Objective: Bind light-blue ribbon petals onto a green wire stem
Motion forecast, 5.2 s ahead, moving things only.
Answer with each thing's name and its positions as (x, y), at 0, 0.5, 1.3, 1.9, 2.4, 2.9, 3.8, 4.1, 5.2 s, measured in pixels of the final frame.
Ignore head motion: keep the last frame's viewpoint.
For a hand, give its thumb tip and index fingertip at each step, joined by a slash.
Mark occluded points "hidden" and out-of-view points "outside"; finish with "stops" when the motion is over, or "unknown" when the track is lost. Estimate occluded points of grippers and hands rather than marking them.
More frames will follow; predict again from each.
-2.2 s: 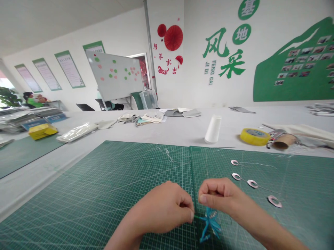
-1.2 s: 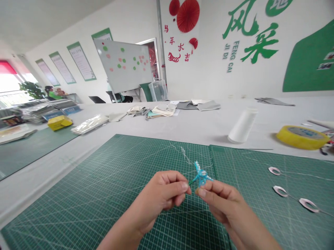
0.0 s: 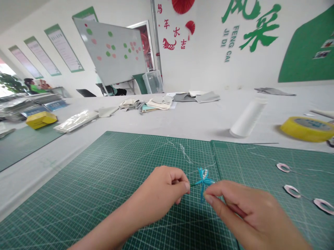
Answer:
light-blue ribbon flower on green wire stem: (204, 181) (203, 174) (201, 163) (225, 240) (206, 221) (205, 171) outside (225, 245) (203, 176)
left hand: (187, 187)/(186, 198) (189, 181)/(187, 189) (192, 175)/(191, 183) (198, 249)/outside (183, 210)/(182, 223) (190, 181)/(188, 190) (204, 249)/outside (193, 235)/(196, 249) (188, 186)/(187, 192)
right hand: (207, 197)/(207, 210) (204, 196)/(199, 205) (202, 182)/(201, 195) (205, 223)/(206, 229) (204, 208)/(211, 222) (208, 194)/(209, 214) (211, 208)/(214, 215) (208, 212)/(222, 229) unknown

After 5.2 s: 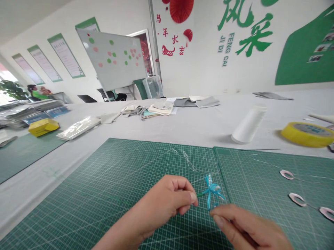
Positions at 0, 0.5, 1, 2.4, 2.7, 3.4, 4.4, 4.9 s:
light-blue ribbon flower on green wire stem: (211, 190) (206, 192) (213, 205) (161, 194) (162, 185) (165, 183) (177, 222) (208, 218)
left hand: (197, 200)/(196, 207) (192, 202)/(191, 209) (198, 215)/(199, 218) (145, 199)/(152, 215) (147, 192)/(157, 198) (151, 194)/(153, 197) (158, 223)/(173, 238) (191, 232)/(197, 241)

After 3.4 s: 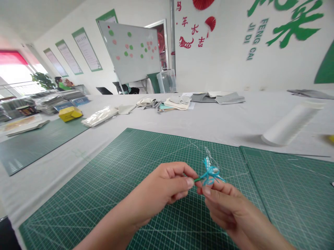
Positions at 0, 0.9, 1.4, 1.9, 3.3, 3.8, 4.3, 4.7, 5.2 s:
light-blue ribbon flower on green wire stem: (209, 174) (226, 216) (279, 219) hidden outside outside outside outside hidden
left hand: (197, 182)/(198, 186) (204, 214)/(222, 232) (256, 231)/(266, 241) unknown
right hand: (202, 185)/(204, 197) (230, 225)/(241, 249) unknown

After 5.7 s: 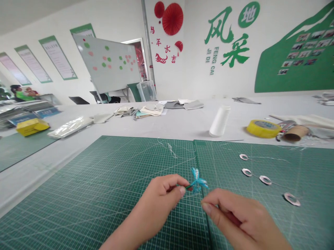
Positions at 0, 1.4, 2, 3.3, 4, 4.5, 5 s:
light-blue ribbon flower on green wire stem: (197, 182) (199, 175) (195, 175) (192, 178) (195, 177) (163, 150) (159, 149)
left hand: (185, 189)/(191, 193) (186, 185)/(195, 181) (185, 184)/(185, 187) (185, 180)/(184, 192) (188, 183)/(188, 195) (161, 160)/(162, 167) (159, 160)/(160, 167)
right hand: (205, 203)/(212, 224) (198, 206)/(198, 224) (197, 195)/(204, 212) (204, 193)/(204, 205) (193, 211)/(192, 184) (225, 175)/(224, 190) (239, 166)/(240, 162)

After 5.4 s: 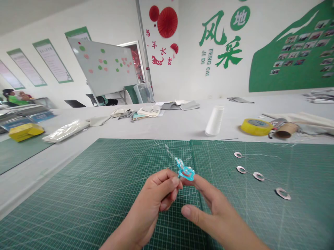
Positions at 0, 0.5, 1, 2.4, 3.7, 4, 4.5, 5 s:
light-blue ribbon flower on green wire stem: (184, 172) (164, 155) (162, 153) (165, 157) stops
left hand: (178, 177)/(178, 188) (165, 166)/(165, 175) (163, 164)/(162, 172) (166, 167)/(164, 176) (167, 170)/(166, 179) (169, 171)/(167, 179) (167, 170)/(166, 178) (167, 169)/(165, 176)
right hand: (182, 202)/(179, 178) (194, 178)/(197, 190) (200, 176)/(202, 187) (197, 180)/(200, 191) (199, 195)/(188, 176) (186, 205)/(182, 187) (189, 195)/(194, 193) (194, 189)/(193, 196)

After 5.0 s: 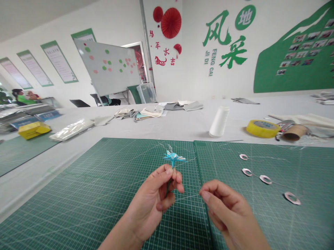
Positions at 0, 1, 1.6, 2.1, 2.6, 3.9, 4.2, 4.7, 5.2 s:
light-blue ribbon flower on green wire stem: (173, 158) (174, 159) (172, 157) (172, 157) (174, 159) (176, 162) (166, 153) (165, 153) (195, 179)
left hand: (174, 169)/(173, 177) (174, 171)/(174, 179) (171, 169)/(171, 176) (173, 170)/(172, 177) (174, 170)/(173, 179) (176, 173)/(177, 183) (168, 164)/(168, 173) (167, 164)/(167, 171) (189, 181)/(190, 194)
right hand: (202, 190)/(201, 198) (203, 187)/(204, 195) (200, 191)/(197, 196) (200, 194)/(200, 192) (200, 192)/(198, 198) (203, 182)/(202, 191) (199, 194)/(199, 203) (207, 183)/(203, 193) (190, 193)/(188, 186)

